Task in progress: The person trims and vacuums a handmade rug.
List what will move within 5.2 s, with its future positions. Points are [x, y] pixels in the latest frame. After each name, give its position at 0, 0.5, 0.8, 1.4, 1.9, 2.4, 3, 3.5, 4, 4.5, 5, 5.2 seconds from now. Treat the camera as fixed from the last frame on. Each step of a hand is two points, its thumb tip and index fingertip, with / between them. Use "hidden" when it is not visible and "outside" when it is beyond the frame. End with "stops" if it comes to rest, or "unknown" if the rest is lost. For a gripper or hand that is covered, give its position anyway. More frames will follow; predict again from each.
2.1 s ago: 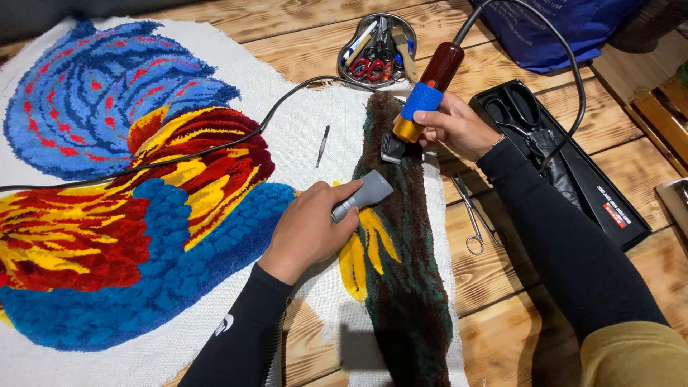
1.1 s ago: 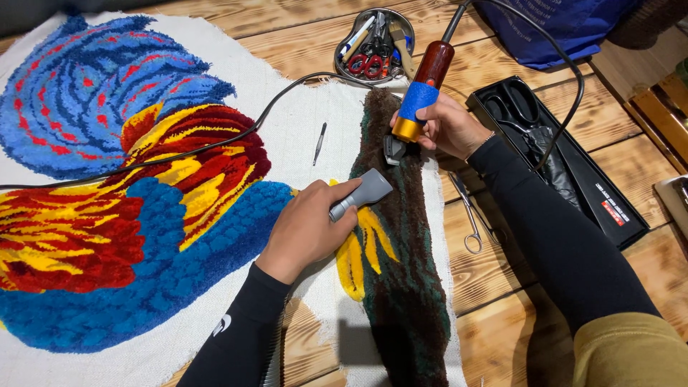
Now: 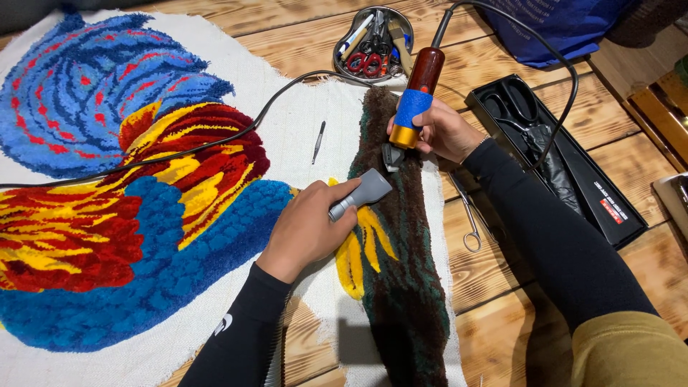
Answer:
red electric rug trimmer with blue grip: [415, 105] [417, 114] [421, 105] [417, 118] [425, 109] [420, 122] [427, 123] [425, 133] [431, 128] [431, 131] [429, 136] [428, 138]
gray vacuum nozzle with hose: [362, 192] [363, 194] [359, 200] [358, 201] [360, 206] [358, 208] [358, 208] [357, 209] [363, 217] stops
left hand: [352, 210]/[357, 180] [352, 211]/[356, 180] [350, 218]/[355, 186] [349, 218]/[354, 188] [351, 227]/[357, 195] [351, 227]/[356, 197] [350, 227]/[356, 197] [349, 226]/[355, 197] [354, 238]/[364, 205] stops
right hand: [417, 119]/[402, 106] [420, 128]/[404, 117] [419, 117]/[406, 105] [416, 131]/[404, 120] [421, 119]/[412, 107] [418, 135]/[406, 120] [424, 135]/[416, 122] [422, 143]/[416, 136] [429, 139]/[421, 133] [430, 141]/[421, 131] [431, 147]/[419, 133] [430, 148]/[418, 135]

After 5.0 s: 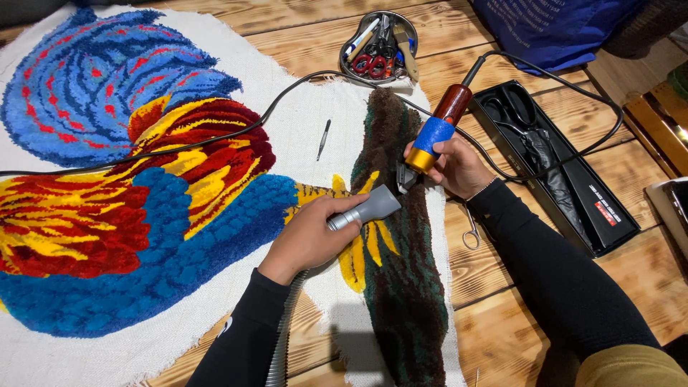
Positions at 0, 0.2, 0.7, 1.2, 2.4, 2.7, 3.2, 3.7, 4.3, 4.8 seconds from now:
red electric rug trimmer with blue grip: [435, 134] [434, 136] [442, 132] [437, 142] [438, 150] [442, 147] [439, 151] stops
gray vacuum nozzle with hose: [368, 207] [368, 208] [369, 211] [367, 211] [363, 214] [362, 215] [362, 219] [360, 219] [361, 228] [361, 234]
left hand: [359, 226]/[367, 196] [359, 226]/[367, 196] [359, 230]/[368, 200] [357, 230]/[367, 198] [354, 233]/[363, 203] [353, 235]/[364, 203] [352, 238]/[365, 207] [349, 239]/[363, 207] [348, 247]/[365, 216] [351, 254]/[366, 223]
right hand: [437, 145]/[425, 132] [436, 146]/[424, 134] [443, 143]/[429, 127] [438, 152]/[427, 140] [436, 161]/[426, 149] [441, 157]/[433, 138] [434, 162]/[429, 150] [436, 164]/[431, 157] [433, 167]/[429, 157] [437, 167]/[432, 151]

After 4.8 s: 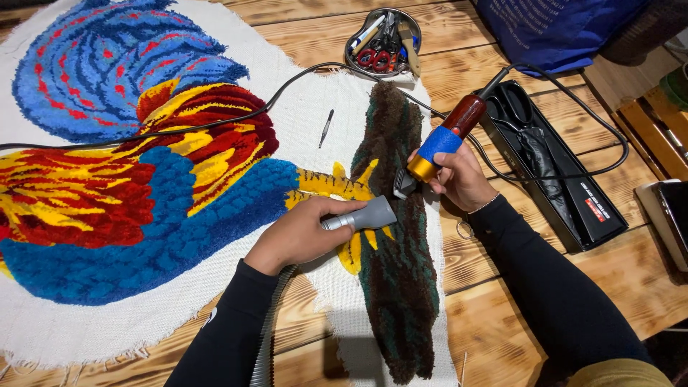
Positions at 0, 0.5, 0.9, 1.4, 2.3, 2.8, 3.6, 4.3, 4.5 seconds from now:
red electric rug trimmer with blue grip: [442, 144] [435, 153] [440, 144] [428, 153] [428, 147] [428, 148] [496, 114] stops
gray vacuum nozzle with hose: [362, 216] [361, 217] [364, 225] [361, 223] [358, 223] [357, 225] [380, 203] [384, 145] [392, 180]
left hand: [351, 234]/[367, 206] [350, 234]/[365, 207] [352, 240]/[367, 214] [350, 241]/[365, 211] [348, 240]/[363, 211] [345, 242]/[360, 213] [369, 218]/[380, 191] [374, 161]/[375, 143] [382, 191]/[387, 174]
right hand: [437, 156]/[433, 141] [431, 163]/[427, 151] [435, 155]/[429, 143] [424, 163]/[417, 155] [421, 157]/[420, 144] [422, 159]/[420, 145] [491, 114]/[487, 113] [489, 107]/[482, 116] [488, 106]/[480, 115]

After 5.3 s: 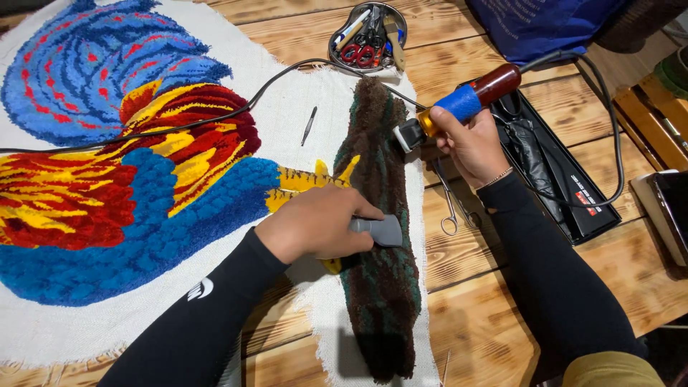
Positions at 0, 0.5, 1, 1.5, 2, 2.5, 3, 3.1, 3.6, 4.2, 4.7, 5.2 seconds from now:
red electric rug trimmer with blue grip: [460, 104] [403, 84] [387, 90] [384, 87] [382, 97] [385, 91] [389, 100] [392, 92] [392, 96] [400, 94] [402, 104] [411, 101]
gray vacuum nozzle with hose: [377, 229] [355, 170] stops
left hand: [367, 243]/[379, 220] [349, 185]/[349, 161] [350, 182]/[352, 157] [349, 183]/[351, 159] stops
right hand: [437, 111]/[449, 105] [392, 109]/[392, 78] [382, 120]/[371, 85] [378, 115]/[369, 82] [377, 121]/[366, 93] [381, 117]/[372, 84] [386, 124]/[376, 100] [388, 115]/[383, 90] [389, 119]/[382, 94] [394, 115]/[392, 94] [397, 121]/[393, 106] [404, 118]/[403, 102]

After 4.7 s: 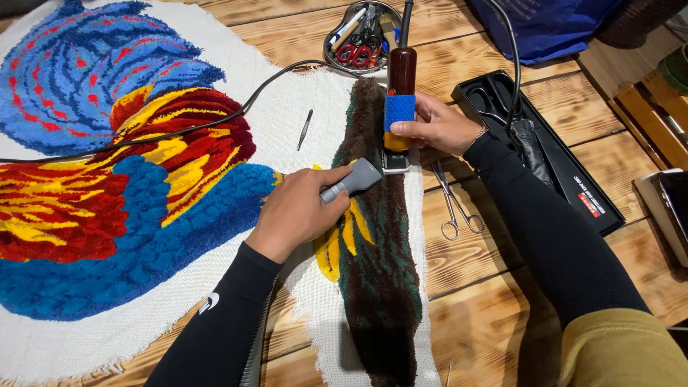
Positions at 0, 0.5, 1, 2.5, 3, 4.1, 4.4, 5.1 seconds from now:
red electric rug trimmer with blue grip: [400, 110] [409, 106] [409, 116] [405, 132] [409, 138] [405, 142] [404, 140] [402, 152]
gray vacuum nozzle with hose: [354, 180] [352, 180] [352, 182] [347, 203] [345, 209] [342, 216] stops
left hand: [345, 195]/[347, 170] [344, 197]/[347, 172] [343, 198]/[347, 172] [337, 221]/[346, 193] [335, 226]/[344, 197] [330, 232]/[343, 204] stops
right hand: [396, 127]/[390, 111] [403, 124]/[401, 107] [403, 133]/[402, 118] [399, 150]/[397, 133] [399, 154]/[399, 133] [394, 160]/[395, 134] [392, 160]/[393, 130] [393, 173]/[390, 141]

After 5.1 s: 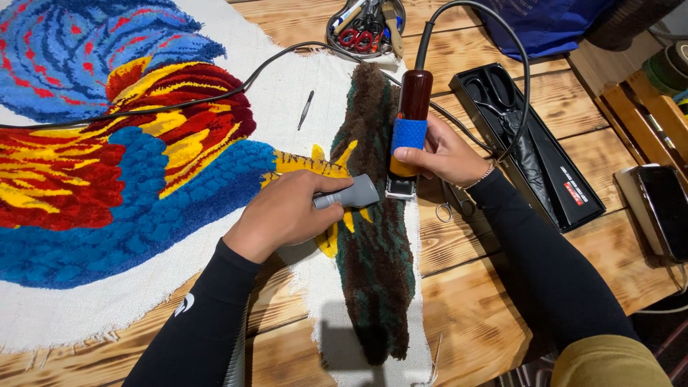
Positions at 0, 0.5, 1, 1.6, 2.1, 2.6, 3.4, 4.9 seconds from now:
red electric rug trimmer with blue grip: [410, 133] [407, 132] [406, 140] [404, 135] [407, 133] [402, 148] [407, 154] [408, 159]
gray vacuum nozzle with hose: [350, 195] [350, 194] [350, 195] [355, 207] [356, 210] stops
left hand: [338, 211]/[349, 184] [338, 210]/[349, 182] [337, 211]/[348, 184] [342, 223]/[355, 197] [341, 224]/[354, 202] [340, 225]/[356, 202] [340, 225]/[356, 202] [343, 231]/[356, 207]
right hand: [400, 153]/[398, 123] [397, 153]/[396, 124] [398, 163]/[392, 127] [396, 160]/[391, 123] [399, 160]/[395, 120] [398, 175]/[388, 134] [403, 179]/[395, 145] [404, 189]/[395, 154]

